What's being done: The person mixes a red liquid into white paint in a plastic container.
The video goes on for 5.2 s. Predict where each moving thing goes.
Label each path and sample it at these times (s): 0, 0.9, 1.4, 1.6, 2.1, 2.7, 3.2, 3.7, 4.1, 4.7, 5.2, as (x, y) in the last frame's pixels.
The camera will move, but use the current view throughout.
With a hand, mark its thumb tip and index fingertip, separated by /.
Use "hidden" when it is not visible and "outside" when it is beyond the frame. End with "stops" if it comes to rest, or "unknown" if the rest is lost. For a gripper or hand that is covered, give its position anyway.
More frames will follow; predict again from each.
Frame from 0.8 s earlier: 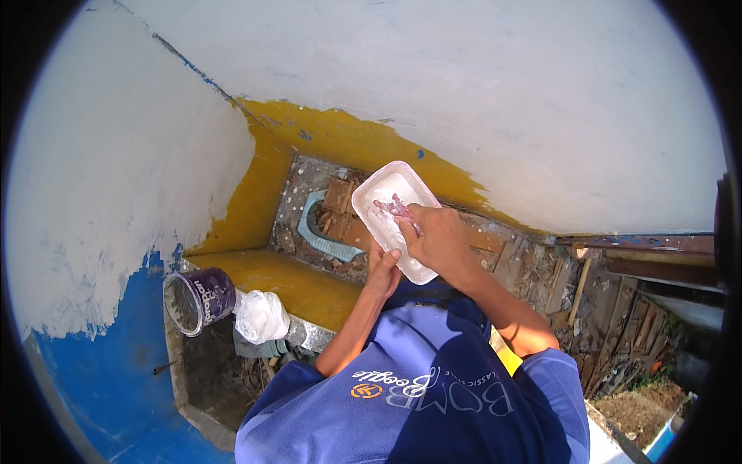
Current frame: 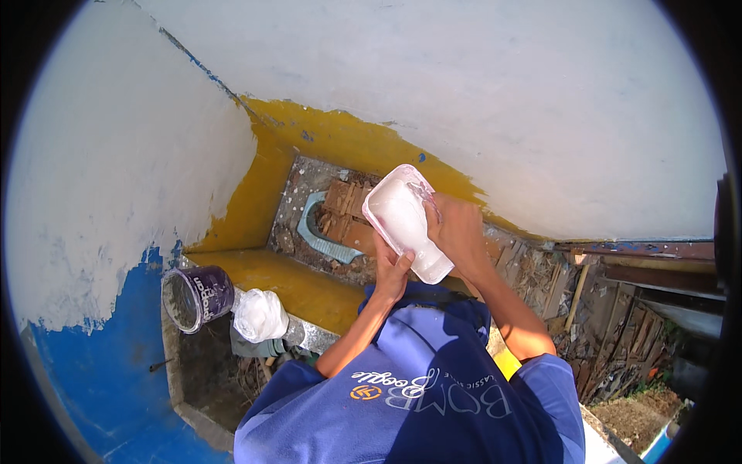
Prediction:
pale pink rectangular plastic container: (408, 224) (406, 227) (403, 228) (404, 225) (401, 225) (401, 225) (400, 226) (398, 226) (399, 225) (394, 225) (390, 224)
paint-smeared red putty knife: (427, 200) (414, 209) (418, 205) (412, 205) (413, 205) (413, 210) (414, 207) (405, 214) (423, 200) (404, 216) (392, 221)
right hand: (428, 204)/(435, 209) (410, 221)/(421, 223) (415, 213)/(424, 215) (414, 214)/(421, 214) (410, 216)/(418, 219) (410, 222)/(419, 223) (414, 216)/(422, 218) (406, 223)/(415, 225) (418, 210)/(426, 212) (405, 229)/(414, 230) (398, 227)/(406, 227)

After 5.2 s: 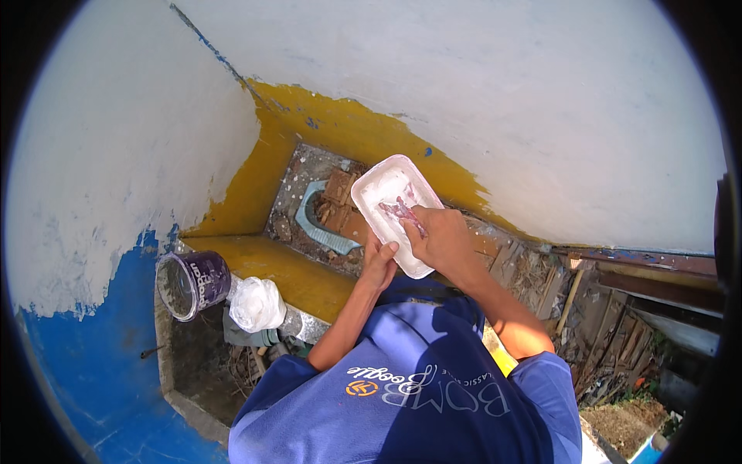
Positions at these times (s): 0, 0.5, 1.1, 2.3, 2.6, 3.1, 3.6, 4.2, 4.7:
pale pink rectangular plastic container: (399, 216) (400, 215) (410, 216) (399, 214) (399, 215) (410, 216) (409, 214) (403, 211) (431, 205)
paint-smeared red putty knife: (403, 212) (394, 209) (426, 193) (406, 201) (400, 198) (429, 187) (417, 215) (416, 199) (454, 201)
left hand: (395, 243)/(388, 207) (395, 243)/(386, 206) (406, 239)/(386, 202) (394, 240)/(387, 205) (395, 242)/(387, 205) (401, 239)/(388, 204) (402, 236)/(387, 203) (398, 236)/(384, 200) (422, 224)/(412, 189)
right hand: (409, 219)/(417, 219) (402, 215)/(410, 215) (426, 199)/(432, 200) (405, 214)/(414, 215) (403, 204)/(411, 207) (427, 194)/(432, 196) (416, 225)/(424, 228) (416, 209)/(422, 212) (454, 208)/(461, 207)

